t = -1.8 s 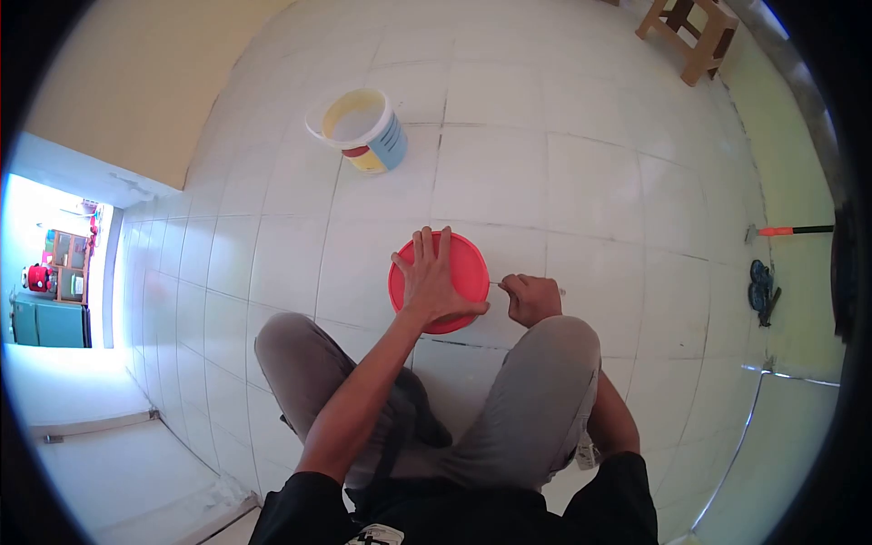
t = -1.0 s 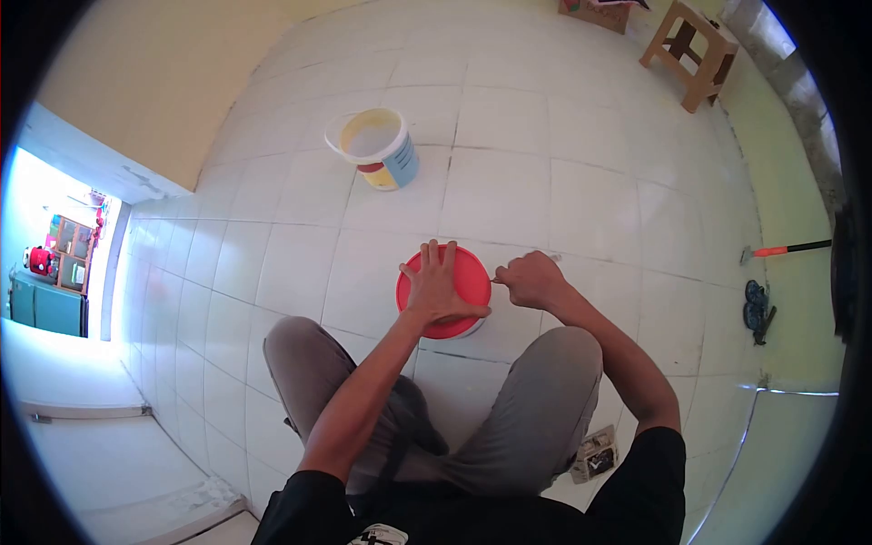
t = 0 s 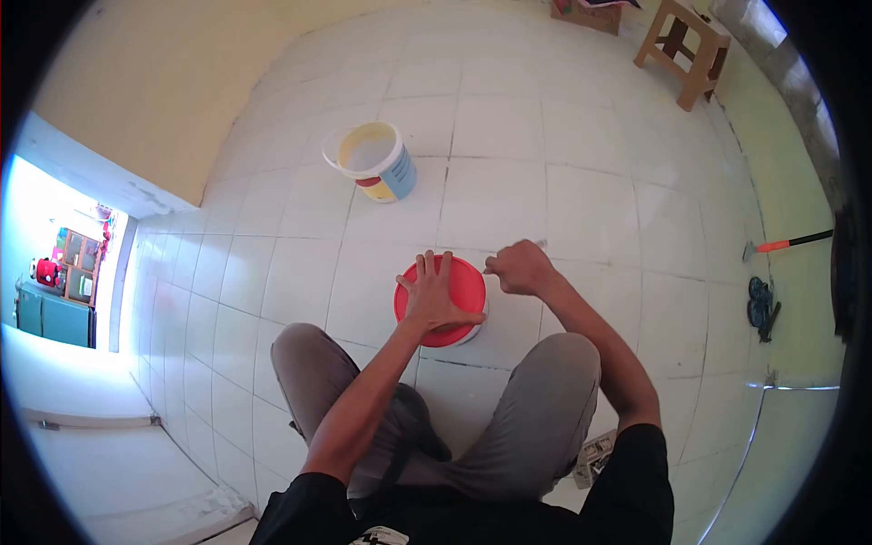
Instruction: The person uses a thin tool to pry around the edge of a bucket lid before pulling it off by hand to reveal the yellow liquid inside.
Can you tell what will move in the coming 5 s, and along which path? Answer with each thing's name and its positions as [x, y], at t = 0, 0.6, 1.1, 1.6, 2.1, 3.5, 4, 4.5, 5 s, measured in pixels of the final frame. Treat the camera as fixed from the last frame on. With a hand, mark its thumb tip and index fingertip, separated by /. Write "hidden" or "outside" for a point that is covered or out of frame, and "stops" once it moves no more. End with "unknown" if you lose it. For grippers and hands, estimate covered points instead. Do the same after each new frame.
red plastic bucket lid: [440, 300] [439, 303] [437, 302] [429, 297] [429, 295] [439, 303] [438, 300] [436, 294] [435, 276]
thin metal prying tool: [512, 259] [514, 269] [505, 261] [502, 255] [503, 257] [504, 265] [557, 288] [544, 307] [532, 323]
left hand: [481, 320]/[444, 254] [479, 326]/[450, 253] [478, 312]/[446, 257] [464, 297]/[455, 269] [461, 291]/[458, 273] [459, 345]/[444, 259] [455, 329]/[454, 310] [455, 312]/[448, 300] [433, 284]/[426, 281]
right hand: [496, 270]/[497, 271] [494, 273]/[494, 276] [491, 270]/[488, 271] [487, 265]/[483, 267] [489, 268]/[485, 270] [482, 270]/[485, 272] [545, 291]/[543, 292] [497, 320]/[511, 295] [472, 318]/[483, 286]

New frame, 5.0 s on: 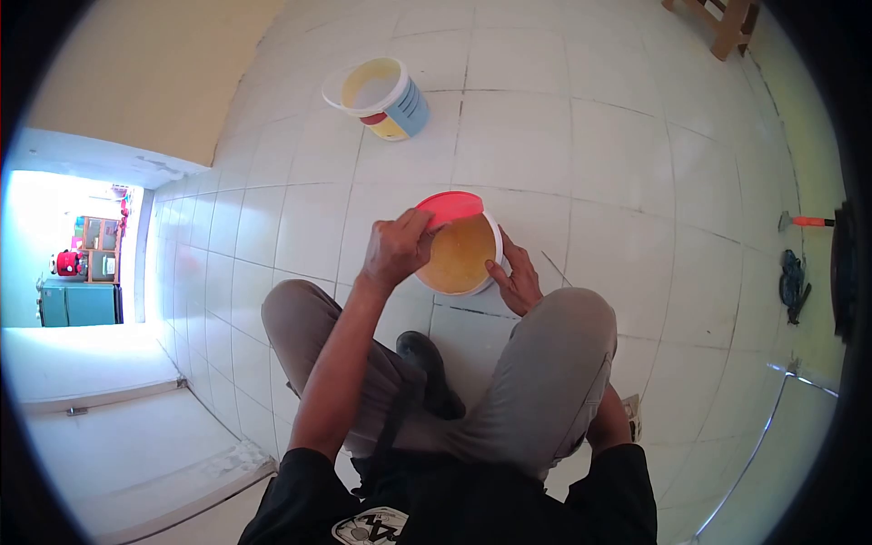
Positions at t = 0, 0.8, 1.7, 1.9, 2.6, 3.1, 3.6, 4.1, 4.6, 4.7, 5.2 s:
red plastic bucket lid: [440, 215] [427, 206] [429, 242] [432, 242] [445, 246] [440, 245] [437, 241] [443, 238] [453, 240] stops
left hand: [439, 224]/[430, 221] [420, 184]/[417, 186] [465, 269]/[445, 266] [468, 272]/[449, 264] [392, 262]/[391, 255] [399, 250]/[407, 242] [409, 245]/[407, 236] [424, 241]/[413, 235] [435, 244]/[418, 235] [435, 246]/[417, 235] [442, 249]/[416, 231]
right hand: [487, 262]/[499, 227] [485, 264]/[498, 228] [399, 215]/[422, 183] [390, 264]/[411, 226] [397, 258]/[425, 230] [389, 249]/[418, 232] [384, 241]/[421, 223] [394, 239]/[407, 228] [394, 234]/[409, 228] [394, 232]/[408, 227] [392, 219]/[409, 219]

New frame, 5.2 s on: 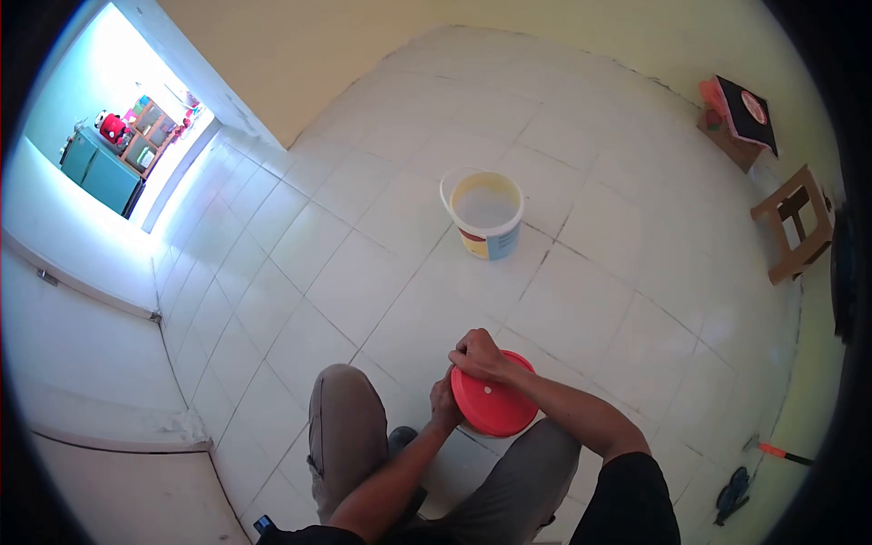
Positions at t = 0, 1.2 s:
red plastic bucket lid: [495, 394] [574, 310]
left hand: [475, 389]/[462, 365] [465, 364]/[467, 366]
right hand: [453, 355]/[465, 359] [534, 270]/[541, 285]

